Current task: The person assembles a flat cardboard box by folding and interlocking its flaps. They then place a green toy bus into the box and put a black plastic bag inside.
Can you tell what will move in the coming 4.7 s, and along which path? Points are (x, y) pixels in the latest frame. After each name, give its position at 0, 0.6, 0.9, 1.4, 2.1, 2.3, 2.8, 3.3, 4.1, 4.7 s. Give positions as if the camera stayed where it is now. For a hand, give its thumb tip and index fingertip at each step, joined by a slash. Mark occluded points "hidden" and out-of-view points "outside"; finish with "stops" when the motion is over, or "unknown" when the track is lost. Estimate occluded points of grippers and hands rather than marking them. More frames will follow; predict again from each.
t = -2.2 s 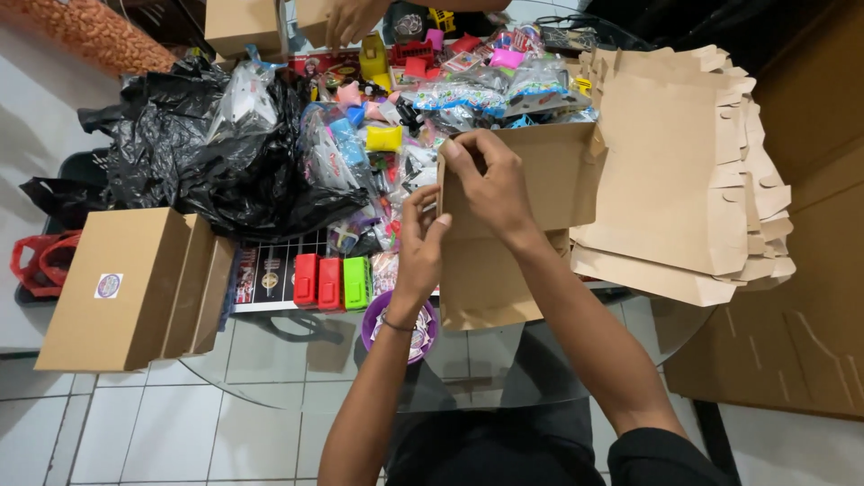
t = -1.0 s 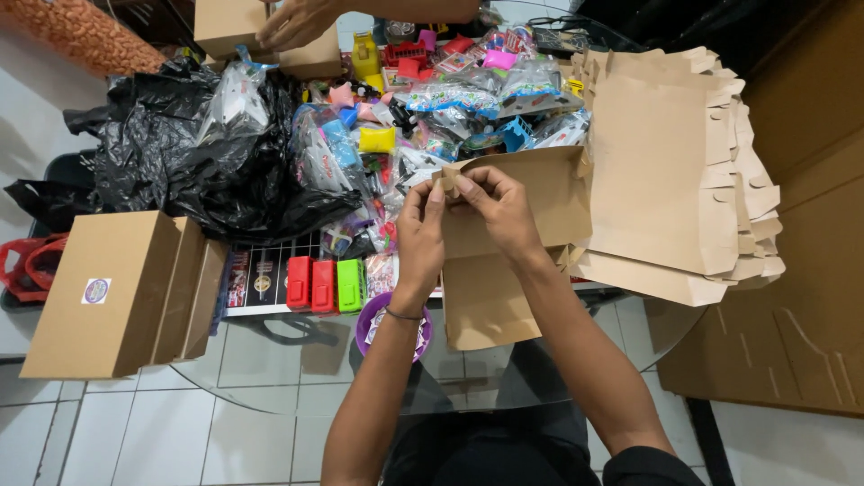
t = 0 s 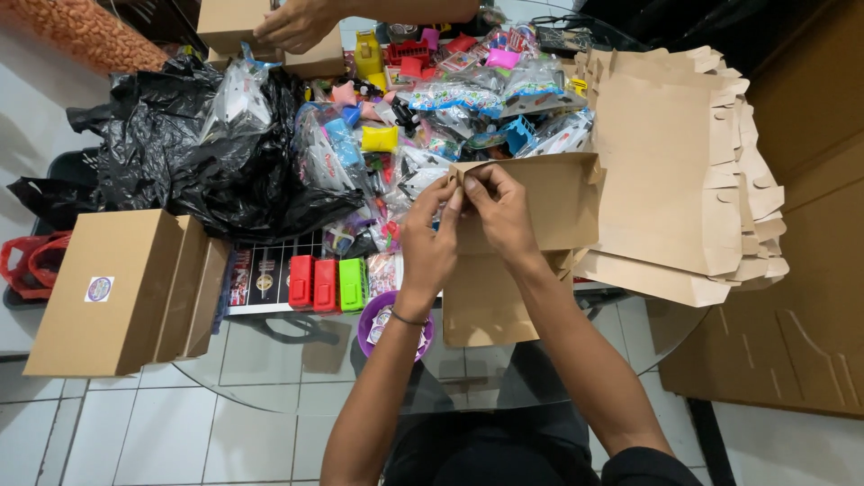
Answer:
brown cardboard box with hinged lid: (514, 251) (517, 251) (516, 251) (517, 250) (518, 251) (517, 251) (517, 252) (504, 250) (511, 231) (496, 238)
left hand: (460, 192)/(463, 183) (475, 201)/(472, 173) (459, 188)/(451, 155) (472, 189)/(454, 147) (467, 189)/(473, 158) (459, 189)/(468, 164) (455, 186)/(466, 171) (425, 179)/(439, 170) (459, 169)/(449, 148) (570, 163)/(567, 135)
right hand: (467, 178)/(462, 179) (470, 174)/(463, 180) (467, 179)/(458, 189) (474, 178)/(461, 189) (470, 181)/(463, 198) (468, 182)/(460, 203) (463, 187)/(453, 195) (578, 160)/(573, 148) (596, 150)/(594, 135) (584, 158)/(576, 135)

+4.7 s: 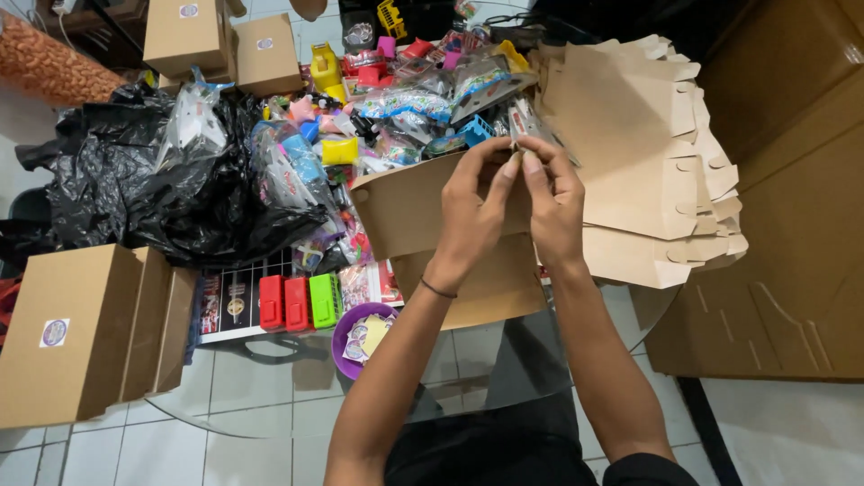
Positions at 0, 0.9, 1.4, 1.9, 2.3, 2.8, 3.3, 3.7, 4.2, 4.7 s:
left hand: (515, 162)/(510, 135) (501, 171)/(499, 146) (500, 172)/(497, 157) (498, 180)/(495, 146) (503, 182)/(488, 135) (503, 181)/(487, 141) (500, 179)/(484, 156) (503, 180)/(485, 148) (505, 181)/(490, 156) (509, 182)/(501, 156)
right hand: (530, 156)/(520, 134) (516, 166)/(527, 148) (520, 163)/(529, 149) (517, 167)/(523, 153) (516, 168)/(526, 153) (519, 173)/(520, 158) (519, 171)/(521, 155) (516, 174)/(523, 157) (519, 177)/(517, 158) (525, 175)/(527, 154)

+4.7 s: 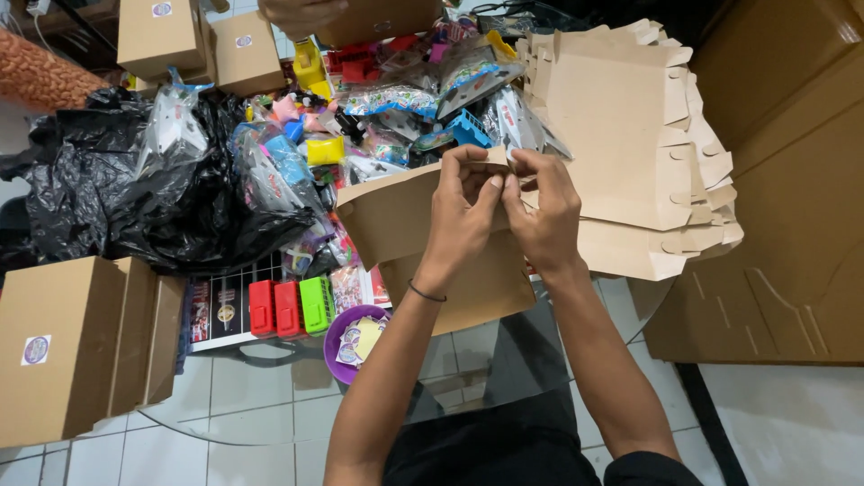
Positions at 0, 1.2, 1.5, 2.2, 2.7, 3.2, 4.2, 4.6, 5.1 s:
brown cardboard box with hinged lid: (436, 248) (461, 236) (462, 241) (462, 273) (461, 286) (465, 287) (465, 288) (446, 266) (448, 243)
left hand: (497, 179)/(487, 154) (390, 202)/(359, 171) (365, 197)/(367, 173) (363, 211)/(363, 165) (337, 196)/(372, 187) (359, 196)/(382, 194) (358, 199)/(387, 191) (331, 196)/(349, 188) (379, 237)/(348, 219)
right hand: (513, 173)/(514, 150) (546, 160)/(549, 167) (547, 163)/(551, 169) (537, 167)/(545, 147) (558, 143)/(500, 166) (534, 152)/(509, 175) (531, 155)/(507, 174) (518, 204)/(503, 179) (497, 209)/(520, 164)

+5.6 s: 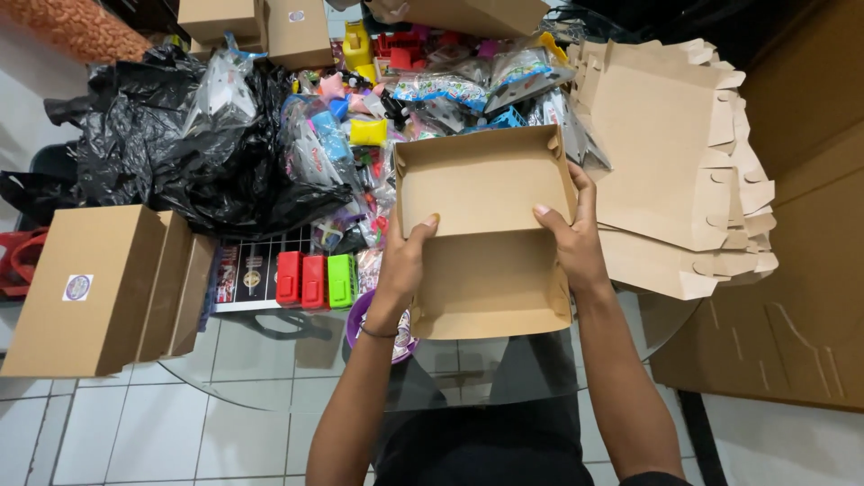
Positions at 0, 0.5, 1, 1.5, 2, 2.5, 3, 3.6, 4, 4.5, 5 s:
brown cardboard box with hinged lid: (486, 234) (481, 237) (480, 236) (491, 220) (485, 205) (480, 211) (478, 218) stops
left hand: (442, 215)/(418, 186) (434, 222)/(414, 192) (430, 216)/(408, 200) (439, 235)/(412, 199) (419, 221)/(401, 204) (444, 295)/(427, 290) (443, 302)/(422, 307) (434, 300)/(431, 300) (436, 312)/(434, 296) (443, 317)/(431, 283) (446, 313)/(431, 274)
right hand: (538, 205)/(567, 162) (531, 212)/(543, 177) (528, 211)/(540, 181) (542, 198)/(549, 174) (553, 216)/(560, 189) (532, 216)/(530, 189) (522, 312)/(534, 256) (529, 291)/(535, 296) (541, 302)/(541, 297) (537, 312)/(531, 278) (538, 310)/(531, 280)

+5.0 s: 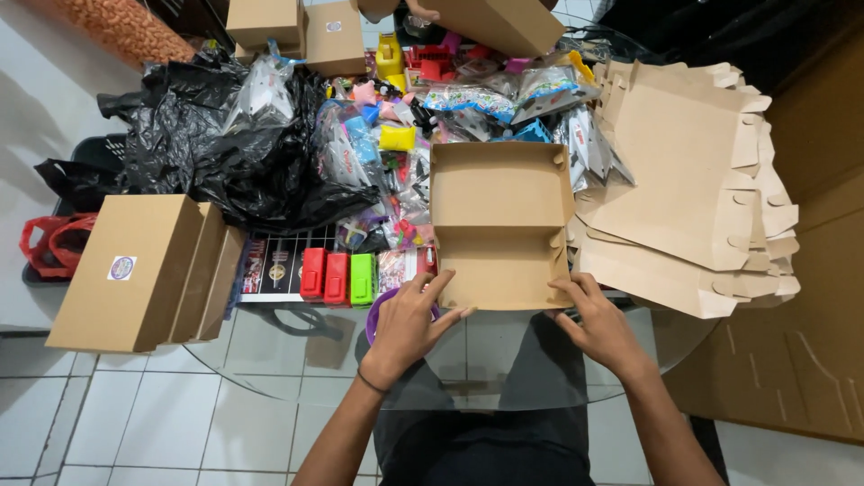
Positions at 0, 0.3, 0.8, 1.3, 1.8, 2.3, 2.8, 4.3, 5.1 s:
green toy bus body: (362, 278) (362, 278) (365, 269) (366, 260) (416, 244) (491, 263) (526, 243) (538, 237) (537, 244)
black toy chassis with white wheels: (421, 113) (421, 113) (421, 113) (421, 113) (421, 113) (421, 113) (421, 113) (399, 85) (497, 258)
left hand: (465, 312)/(452, 273) (409, 270)/(400, 249) (380, 281)/(366, 262) (374, 270)/(363, 241) (418, 248)/(395, 215) (486, 271)/(466, 231) (424, 127)/(413, 114) (390, 100)/(373, 81) (474, 252)/(478, 229)
right hand: (555, 317)/(549, 287) (554, 316)/(550, 286) (553, 314)/(551, 283) (544, 318)/(562, 264) (513, 279)/(520, 244) (484, 298)/(509, 230) (529, 268)/(546, 217) (538, 259)/(553, 215) (525, 262)/(549, 215)

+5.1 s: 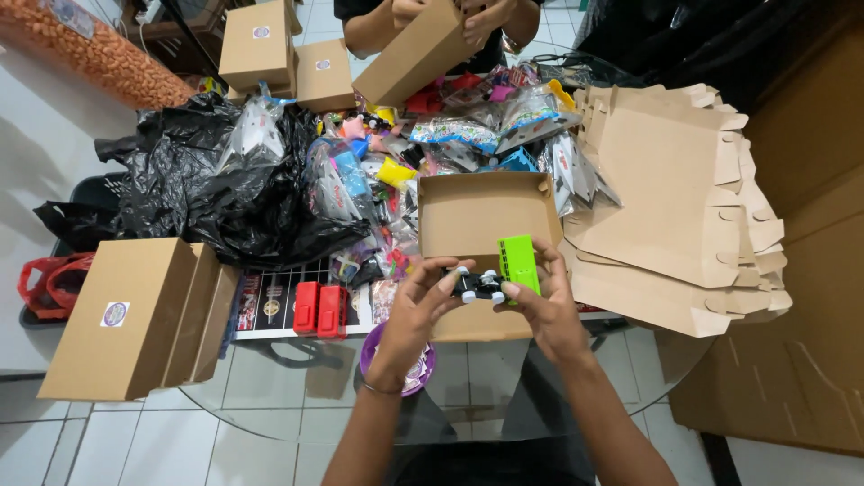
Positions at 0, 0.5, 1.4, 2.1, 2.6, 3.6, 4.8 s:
green toy bus body: (518, 269) (515, 276) (506, 295) (502, 300) (501, 301) (496, 305) (505, 313)
black toy chassis with white wheels: (478, 285) (481, 286) (484, 300) (481, 304) (480, 305) (475, 304) (469, 320)
left hand: (455, 281)/(459, 257) (499, 309)/(457, 256) (489, 308)/(460, 256) (486, 310)/(466, 273) (484, 311)/(463, 272) (478, 308)/(459, 271) (463, 308)/(467, 288)
right hand: (507, 287)/(530, 239) (511, 286)/(521, 253) (527, 308)/(509, 273) (525, 310)/(507, 277) (522, 309)/(506, 276) (513, 320)/(504, 280) (512, 327)/(502, 318)

